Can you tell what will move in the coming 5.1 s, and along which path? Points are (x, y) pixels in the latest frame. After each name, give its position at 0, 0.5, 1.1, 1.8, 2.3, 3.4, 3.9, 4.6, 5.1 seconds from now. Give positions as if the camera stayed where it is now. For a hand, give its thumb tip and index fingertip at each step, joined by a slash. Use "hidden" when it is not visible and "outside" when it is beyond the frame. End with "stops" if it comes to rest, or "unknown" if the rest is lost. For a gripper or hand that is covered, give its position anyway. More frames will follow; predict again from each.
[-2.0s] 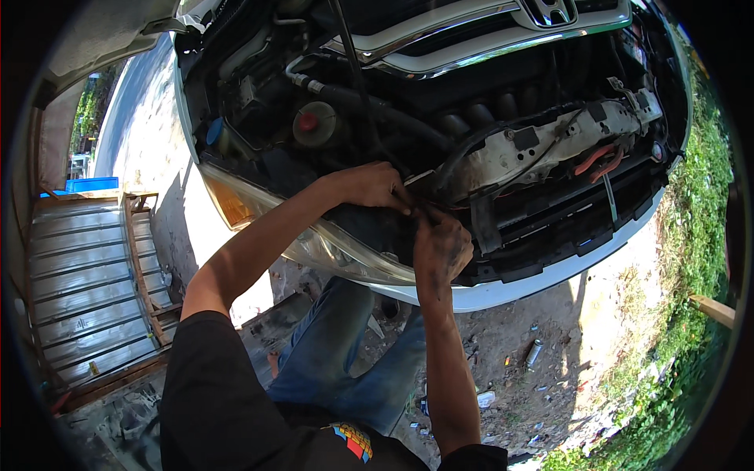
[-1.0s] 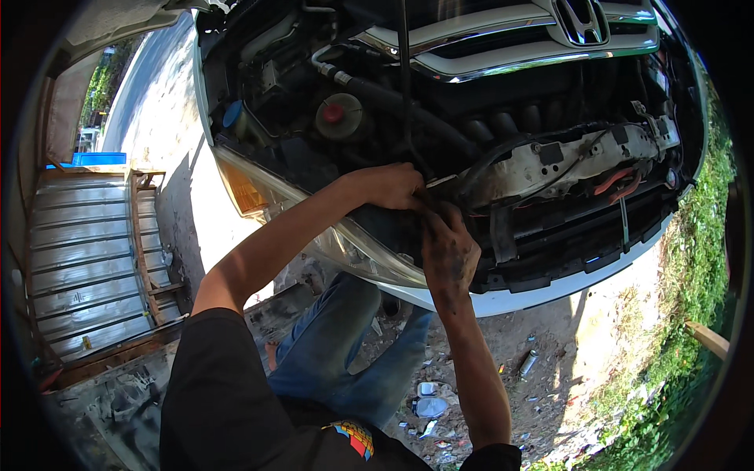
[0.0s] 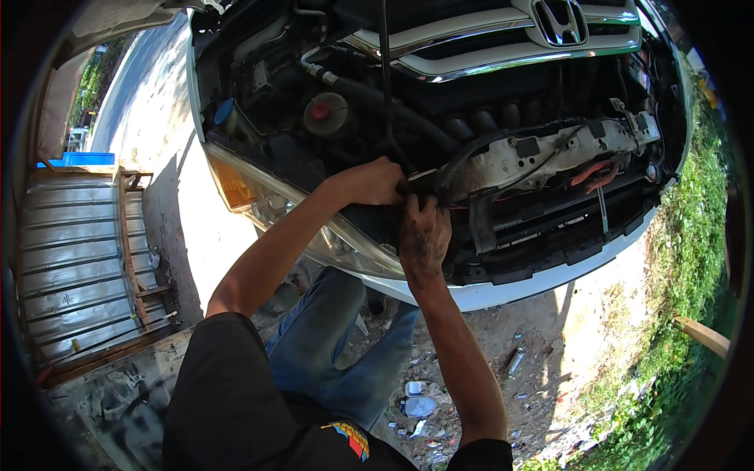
left hand: (401, 203)/(405, 195) (398, 198)/(403, 193) (397, 201)/(402, 193) (398, 206)/(405, 197) (392, 203)/(399, 192) (389, 191)/(384, 186) (395, 188)/(398, 169) (395, 181)/(385, 174) (394, 196)/(400, 188)
right hand: (415, 212)/(415, 208) (411, 219)/(411, 210) (411, 216)/(415, 205) (414, 217)/(414, 204) (413, 215)/(416, 204) (409, 237)/(413, 232) (409, 232)/(412, 223) (406, 233)/(409, 221) (613, 169)/(597, 181)

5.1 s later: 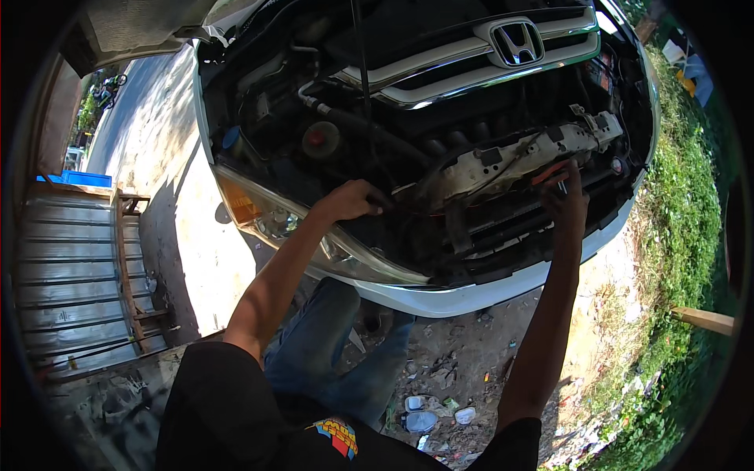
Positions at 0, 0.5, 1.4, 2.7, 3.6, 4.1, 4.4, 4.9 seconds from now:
red-handled pliers: (555, 172) (569, 172) (408, 274) (402, 265) (393, 261) stops
left hand: (380, 212)/(385, 204) (387, 207)/(389, 198) (387, 200)/(383, 199) (386, 195)/(386, 195) (375, 194)/(372, 195) (376, 217)/(364, 202) (370, 207)/(352, 198) (375, 216)/(362, 210)
right hand: (571, 166)/(561, 180) (575, 167)/(571, 168) (408, 294)/(407, 294) (408, 261)/(401, 282) (404, 267)/(390, 282) (402, 270)/(387, 287) stops

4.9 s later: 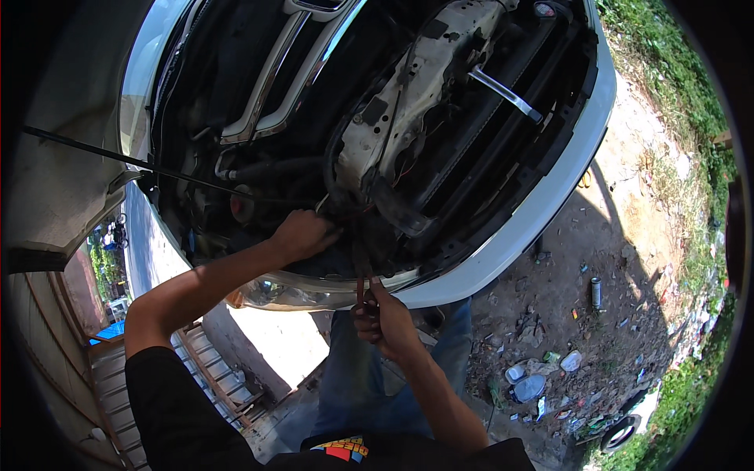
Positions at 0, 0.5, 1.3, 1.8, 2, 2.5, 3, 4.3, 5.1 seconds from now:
red-handled pliers: (364, 273) (364, 275) (373, 281) (369, 279) (368, 280) (367, 291) (361, 285) hidden (564, 378)
left hand: (337, 233)/(326, 234) (340, 234)/(331, 233) (343, 230)/(335, 228) (331, 228)/(325, 224) (327, 222)/(324, 220) (327, 222)/(322, 219) (331, 222)/(325, 217) (325, 286)/(305, 284) (390, 290)/(395, 277)
right hand: (378, 277)/(366, 300) (377, 284)/(370, 306) (386, 289)/(386, 311) (387, 284)/(384, 306) (387, 286)/(385, 307) (383, 313)/(365, 310) (396, 325)/(369, 314) (537, 413)/(538, 405) (576, 388)/(571, 380)

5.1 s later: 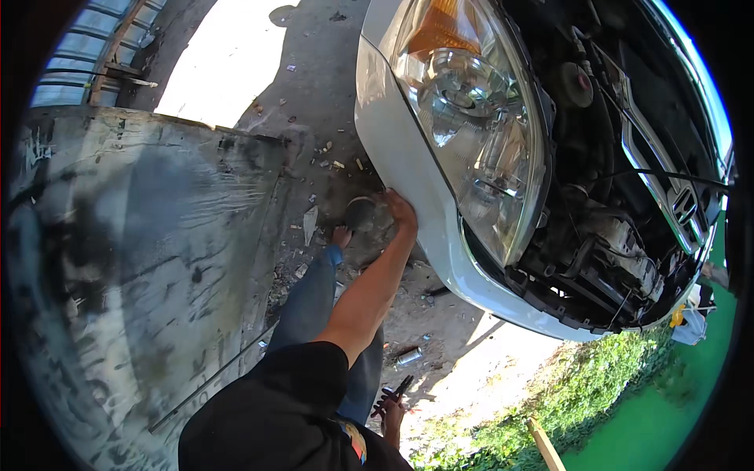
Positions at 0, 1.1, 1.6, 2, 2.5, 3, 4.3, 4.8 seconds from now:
red-handled pliers: (394, 397) (560, 313) (626, 281) (630, 284) (633, 279) stops
left hand: (387, 190)/(396, 187) (278, 255)/(278, 255) (300, 187)/(302, 185) (508, 151)/(517, 151) (541, 181)/(548, 182) (538, 184)/(541, 190) (528, 196)/(530, 194) (529, 194)/(532, 190)
right hand: (387, 409)/(385, 400) (551, 311)/(545, 308) (614, 270)/(615, 280) (627, 266)/(627, 290) (627, 267)/(626, 288) (570, 261)/(588, 258) (546, 211)/(551, 205) (541, 211)/(546, 206)

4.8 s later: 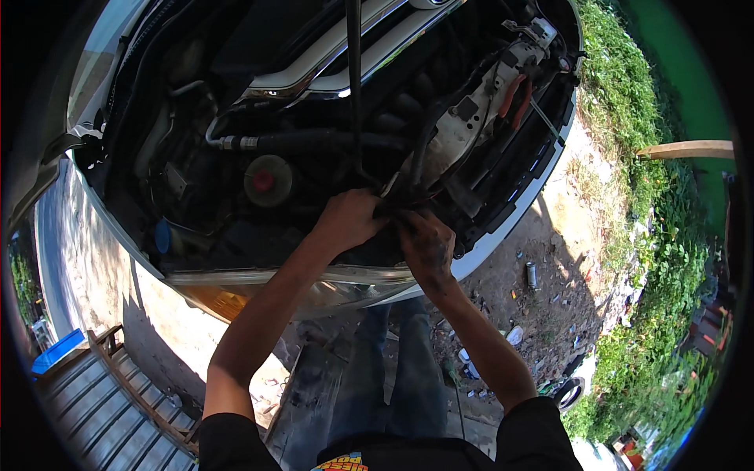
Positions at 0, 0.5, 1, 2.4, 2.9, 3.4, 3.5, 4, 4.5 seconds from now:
left hand: (384, 222)/(383, 208) (383, 221)/(376, 211) (386, 220)/(377, 208) (371, 214)/(363, 215) (368, 209)/(359, 204) (366, 218)/(353, 214) (366, 219)/(350, 219) (369, 215)/(356, 225) (366, 212)/(348, 215)
right hand: (402, 223)/(399, 212) (402, 227)/(398, 221) (406, 228)/(404, 212) (403, 238)/(406, 230) (404, 234)/(399, 224) (410, 237)/(407, 226) (406, 239)/(404, 230) (433, 244)/(429, 234) (424, 249)/(421, 241)

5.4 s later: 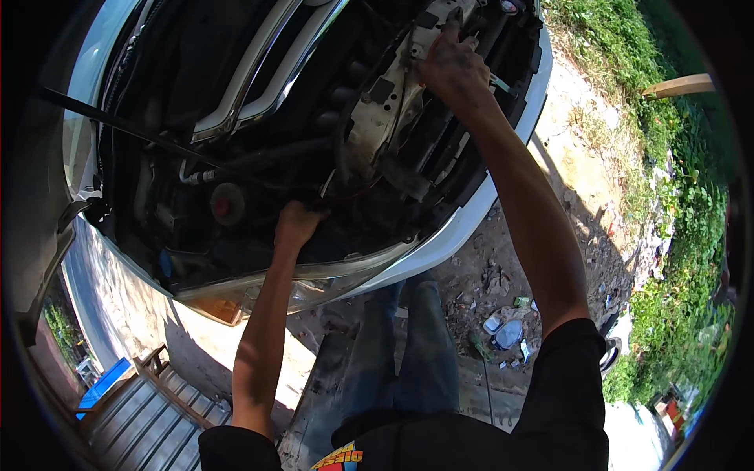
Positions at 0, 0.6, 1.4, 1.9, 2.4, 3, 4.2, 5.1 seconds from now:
red-handled pliers: (448, 119) (452, 165) (388, 249) (394, 234) (390, 237) (373, 245) (377, 243) hidden
left hand: (325, 213)/(311, 212) (315, 216)/(302, 212) (332, 213)/(318, 211) (338, 213)/(326, 217) (338, 210)/(335, 212) (332, 214)/(327, 213) (328, 220)/(322, 214) (332, 286)/(326, 275)
right hand: (413, 60)/(456, 35) (446, 197)/(439, 201) (394, 269)/(393, 272) (394, 233)/(398, 251) (386, 235)/(390, 256) (377, 244)/(375, 255) (382, 247)/(369, 251) (389, 201)/(405, 187)

